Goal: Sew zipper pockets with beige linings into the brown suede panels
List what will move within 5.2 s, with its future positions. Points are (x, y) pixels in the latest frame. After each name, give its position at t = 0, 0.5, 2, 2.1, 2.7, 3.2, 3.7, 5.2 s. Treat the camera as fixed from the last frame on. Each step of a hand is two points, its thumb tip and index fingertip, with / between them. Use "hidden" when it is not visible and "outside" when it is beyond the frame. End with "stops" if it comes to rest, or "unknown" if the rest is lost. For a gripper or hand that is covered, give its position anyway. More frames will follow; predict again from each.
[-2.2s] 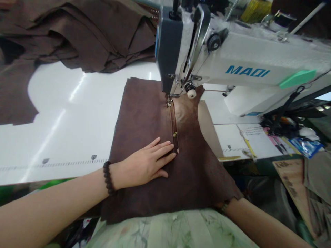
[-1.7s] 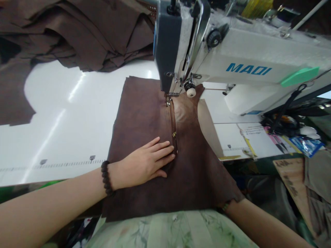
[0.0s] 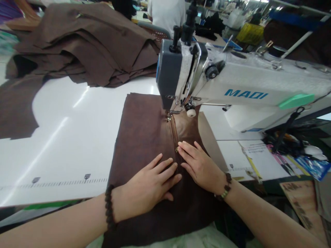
brown suede panel with zipper: (163, 162) (161, 157) (158, 125) (158, 125) (158, 122) (158, 119) (158, 119) (159, 111)
beige pocket lining: (210, 141) (207, 137) (201, 122) (202, 121) (202, 121) (203, 121) (202, 119) hidden
left hand: (175, 198)/(181, 177) (172, 190)/(178, 171) (165, 141)/(173, 135) (165, 141)/(172, 134) (168, 150)/(172, 135) (169, 148)/(173, 134) (168, 146)/(173, 134) (167, 134)/(172, 124)
right hand: (183, 162)/(176, 149) (182, 157)/(175, 145) (173, 126)/(171, 118) (174, 125)/(170, 119) (175, 125)/(171, 119) (174, 125)/(171, 119) (174, 124)/(171, 121) (176, 118)/(173, 120)

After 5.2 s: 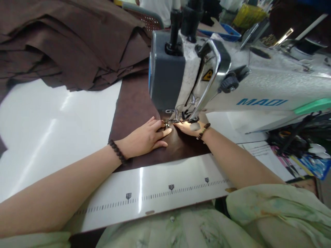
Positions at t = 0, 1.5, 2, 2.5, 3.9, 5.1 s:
brown suede panel with zipper: (155, 117) (198, 133) (200, 134) (201, 128) (198, 132) (198, 135)
left hand: (167, 144)/(172, 131) (151, 145)/(163, 136) (163, 140)/(165, 140) (156, 126)/(163, 127) (169, 134)/(167, 138) (172, 149)/(163, 129)

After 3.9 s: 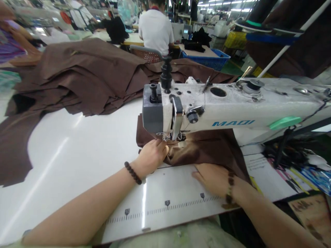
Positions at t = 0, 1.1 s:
left hand: (166, 150)/(165, 153) (170, 164)/(162, 145)
right hand: (194, 177)/(189, 172) (173, 158)/(169, 147)

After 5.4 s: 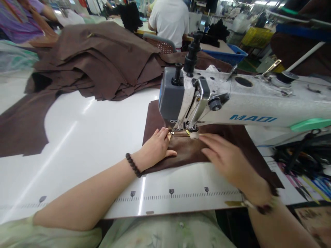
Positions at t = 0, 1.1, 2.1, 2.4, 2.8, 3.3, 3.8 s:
brown suede panel with zipper: (199, 143) (202, 142) (201, 168) (193, 177) (187, 175) (183, 173) (187, 178)
left hand: (177, 155)/(170, 136) (175, 154)/(169, 136) (166, 144)/(167, 138) (170, 153)/(172, 144) (169, 153)/(174, 144) (168, 152)/(173, 146) (154, 206)/(167, 180)

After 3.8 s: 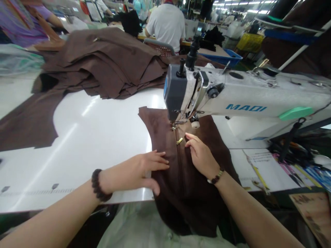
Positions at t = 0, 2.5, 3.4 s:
brown suede panel with zipper: (189, 165) (188, 184) (186, 179)
left hand: (160, 190)/(170, 168) (164, 193)/(158, 195) (163, 167)/(170, 165)
right hand: (192, 147)/(185, 150) (205, 235)/(180, 201) (194, 238)/(177, 210)

